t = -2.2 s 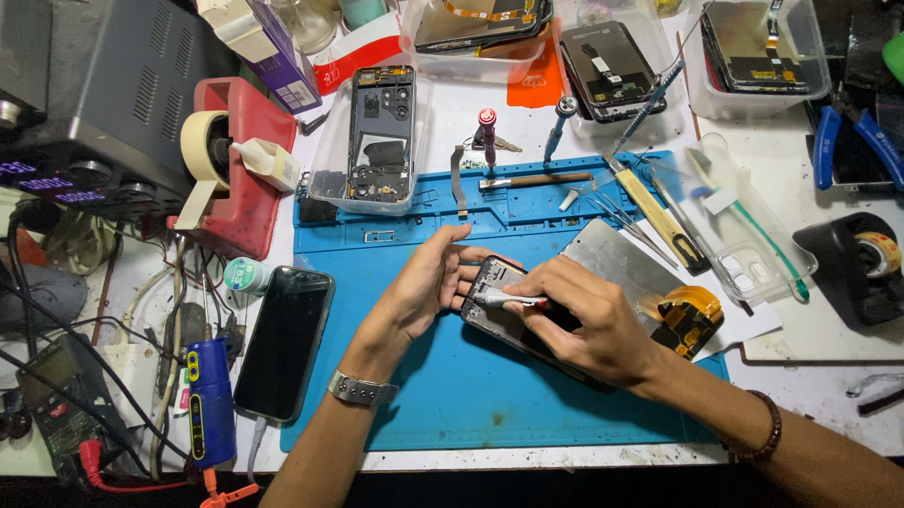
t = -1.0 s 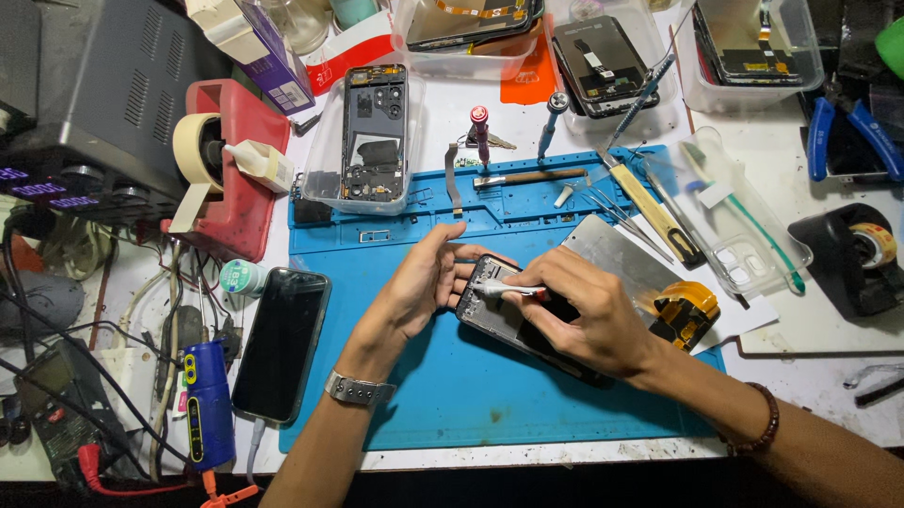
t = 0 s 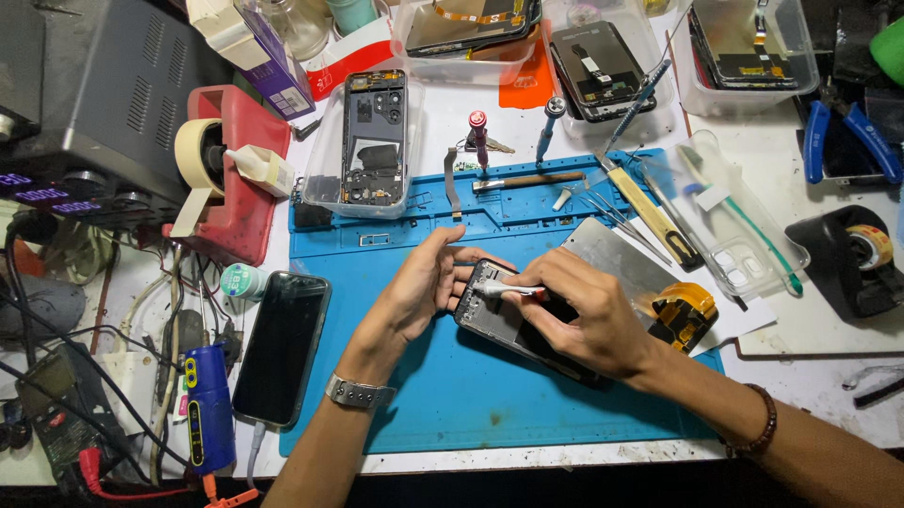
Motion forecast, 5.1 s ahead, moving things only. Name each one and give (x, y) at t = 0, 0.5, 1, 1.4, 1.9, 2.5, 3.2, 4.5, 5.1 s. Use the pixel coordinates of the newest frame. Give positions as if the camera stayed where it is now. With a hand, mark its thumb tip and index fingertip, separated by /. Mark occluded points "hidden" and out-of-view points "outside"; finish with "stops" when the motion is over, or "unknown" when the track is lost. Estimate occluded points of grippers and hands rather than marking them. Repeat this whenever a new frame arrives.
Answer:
white glue tube: (508, 289) (509, 287) (511, 284) (511, 285) (511, 282) (516, 277) (514, 280) (517, 275) (519, 272)
right hand: (516, 301)/(515, 297) (515, 296)/(512, 292) (515, 294)/(513, 291) (516, 294)/(516, 290) (517, 292)/(517, 287) (520, 286)/(520, 283) (518, 290)/(518, 287) (522, 285)/(521, 282) (523, 281)/(521, 279)

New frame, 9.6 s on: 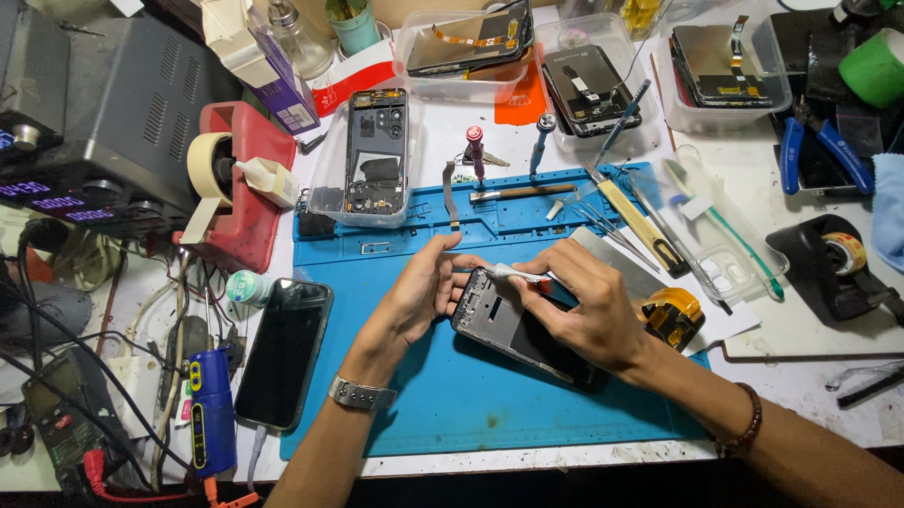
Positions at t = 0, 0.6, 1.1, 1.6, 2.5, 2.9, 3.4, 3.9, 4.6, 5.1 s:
gray phone frame: (534, 330) (535, 329) (533, 329) (534, 330) (532, 328) (556, 346) (565, 406) (544, 345) (498, 271) (506, 278)
white glue tube: (517, 274) (517, 273) (519, 276) (519, 275) (537, 292) (566, 349) (579, 399) (564, 296) (505, 302) (498, 320)
left hand: (459, 240)/(490, 282) (459, 241)/(491, 281) (460, 240)/(493, 281) (460, 240)/(492, 281) (458, 238)/(498, 280) (484, 249)/(519, 302) (563, 316)/(593, 365) (529, 273)/(577, 330) (476, 230)/(519, 252) (482, 233)/(521, 260)
right hand: (518, 283)/(520, 281) (518, 283)/(521, 282) (519, 285)/(526, 285) (519, 285)/(526, 286) (536, 304)/(533, 305) (560, 364)/(562, 365) (577, 415)/(572, 416) (571, 307)/(554, 297) (511, 318)/(505, 300) (497, 334)/(491, 319)

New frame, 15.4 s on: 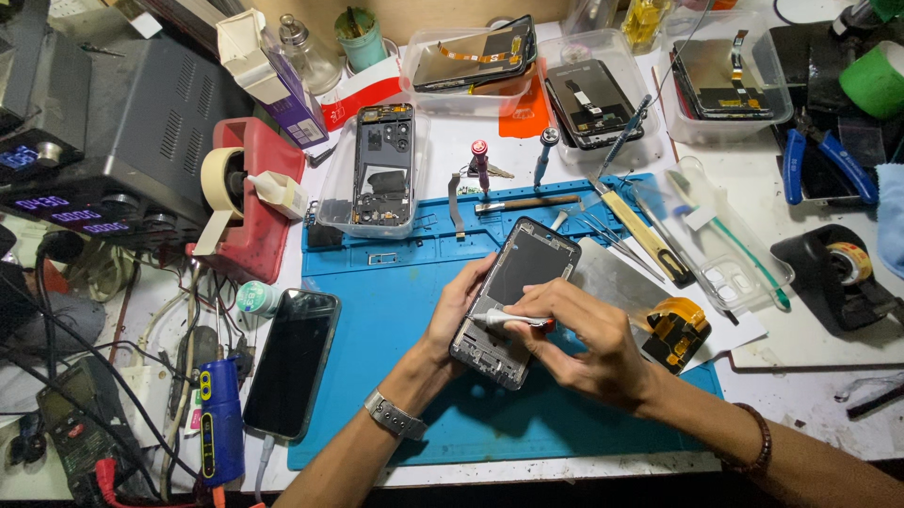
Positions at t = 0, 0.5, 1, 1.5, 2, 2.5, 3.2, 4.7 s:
gray phone frame: (516, 302) (515, 303) (515, 302) (514, 305) (516, 305) (511, 309) (511, 313) (512, 331)
white glue tube: (510, 319) (514, 314) (514, 312) (518, 305) (524, 297) (518, 310) (514, 316) (512, 336)
left hand: (496, 254)/(517, 273) (496, 258)/(520, 276) (497, 254)/(520, 272) (496, 265)/(521, 278) (499, 266)/(529, 274) (501, 263)/(533, 266) (504, 248)/(534, 274) (487, 273)/(521, 286)
right hand: (514, 328)/(511, 322) (517, 326)/(515, 320) (518, 323)/(516, 317) (520, 317)/(520, 312) (525, 311)/(525, 304) (520, 323)/(516, 312) (518, 330)/(515, 319) (509, 350)/(508, 339)

